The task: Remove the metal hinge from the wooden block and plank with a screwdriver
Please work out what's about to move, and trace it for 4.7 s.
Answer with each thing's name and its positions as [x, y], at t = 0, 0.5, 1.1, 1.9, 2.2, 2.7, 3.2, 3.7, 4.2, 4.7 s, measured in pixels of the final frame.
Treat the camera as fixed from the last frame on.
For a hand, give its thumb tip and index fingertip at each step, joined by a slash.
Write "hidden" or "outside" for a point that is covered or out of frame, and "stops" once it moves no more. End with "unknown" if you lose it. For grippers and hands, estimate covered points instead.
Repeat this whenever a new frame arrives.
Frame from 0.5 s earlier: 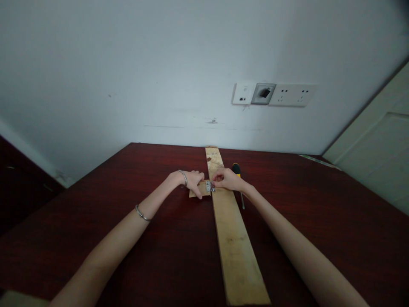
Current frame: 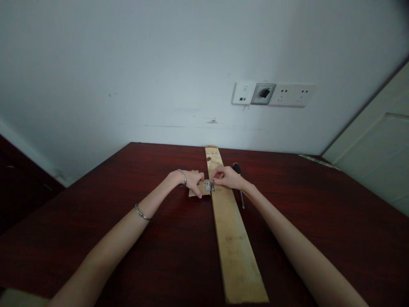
yellow and black screwdriver: [239, 177] [239, 177] [239, 177] [239, 177] [239, 177] [240, 178] [231, 156] [224, 161] [222, 163] [221, 168]
metal screw: [213, 183] [214, 171] [206, 163] [162, 171] stops
left hand: [199, 198]/[202, 184] [205, 181]/[208, 173] [202, 167]/[202, 169] [159, 172]/[159, 175] [160, 174]/[159, 176] [169, 172]/[168, 168] [205, 199]/[209, 178] [206, 199]/[208, 181] stops
right hand: [214, 180]/[213, 180] [215, 169]/[215, 170] [217, 159]/[216, 156] [236, 169]/[241, 164] [233, 169]/[239, 165] [233, 168]/[236, 163] [231, 146]/[238, 128] [223, 153]/[228, 135] [220, 156]/[224, 137] [217, 161]/[215, 138]

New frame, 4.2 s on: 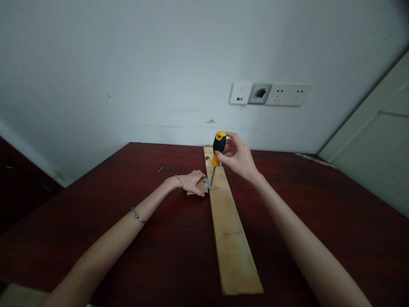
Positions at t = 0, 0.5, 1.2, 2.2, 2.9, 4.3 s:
left hand: [203, 197]/[206, 180] [204, 196]/[206, 182] [207, 172]/[209, 169] [207, 180]/[208, 173] [207, 197]/[209, 181] [206, 196]/[209, 181]
right hand: [217, 154]/[220, 136] [214, 159]/[211, 136] [216, 154]/[211, 134] [215, 151]/[215, 135] stops

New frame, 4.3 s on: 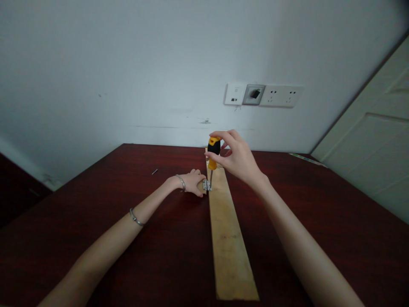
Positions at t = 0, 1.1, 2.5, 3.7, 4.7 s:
yellow and black screwdriver: [212, 162] [214, 161] [239, 175] [239, 174] [240, 171]
left hand: [202, 198]/[205, 183] [203, 199]/[205, 183] [210, 189]/[210, 191] stops
right hand: [210, 153]/[210, 137] [214, 151]/[214, 131] [236, 162]/[236, 160] [235, 160]/[235, 158] [235, 157]/[235, 157]

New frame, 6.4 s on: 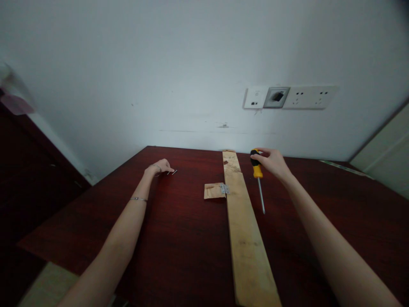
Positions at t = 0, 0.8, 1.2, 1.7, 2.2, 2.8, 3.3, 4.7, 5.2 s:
yellow and black screwdriver: [258, 172] [239, 150] [226, 154] [224, 156] [223, 157] [222, 158] [225, 156] [229, 156] [229, 157]
left hand: [174, 172]/[168, 174] [215, 206]/[218, 180] [217, 205]/[218, 185] [215, 204]/[217, 185] [215, 204]/[216, 186] [216, 203]/[216, 187] [216, 199]/[216, 184] [220, 199]/[220, 184] [220, 201]/[221, 185]
right hand: [252, 156]/[252, 152] [241, 137]/[250, 119] [227, 143]/[230, 126] [224, 145]/[226, 130] [222, 146]/[224, 131] [220, 150]/[222, 135] [224, 147]/[228, 132] [226, 149]/[233, 128] [225, 149]/[233, 128]

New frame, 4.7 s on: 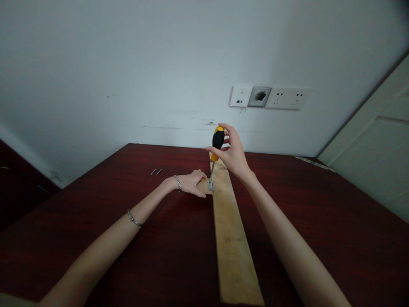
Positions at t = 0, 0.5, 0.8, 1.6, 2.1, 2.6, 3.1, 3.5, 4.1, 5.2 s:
yellow and black screwdriver: [215, 154] [215, 155] [216, 153] [217, 155] [216, 156] [216, 155] [216, 155] [217, 153] [220, 150] [227, 145]
right hand: [211, 147]/[218, 126] [211, 147]/[218, 126] [214, 144]/[221, 122] [212, 145]/[223, 125] [211, 145]/[219, 128] [212, 145]/[221, 126] [211, 146]/[218, 125] [215, 143]/[222, 123] [216, 140]/[230, 117] [227, 133]/[243, 114]

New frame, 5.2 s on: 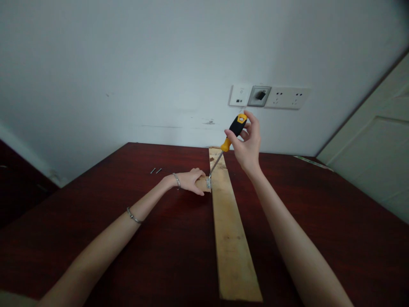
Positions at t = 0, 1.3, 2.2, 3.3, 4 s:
yellow and black screwdriver: [227, 144] [241, 136] [252, 132] [251, 131] [230, 151]
small wooden block with metal hinge: [202, 184] [209, 188] stops
metal screw: hidden hidden [191, 160] [141, 173] [139, 175]
left hand: [203, 196]/[205, 180] [210, 187]/[211, 176] [192, 164]/[192, 165] [144, 172]/[143, 176] [215, 198]/[213, 176]
right hand: [227, 132]/[243, 113] [244, 124]/[265, 106] [257, 117]/[282, 98] [253, 122]/[279, 98] [228, 139]/[241, 114]

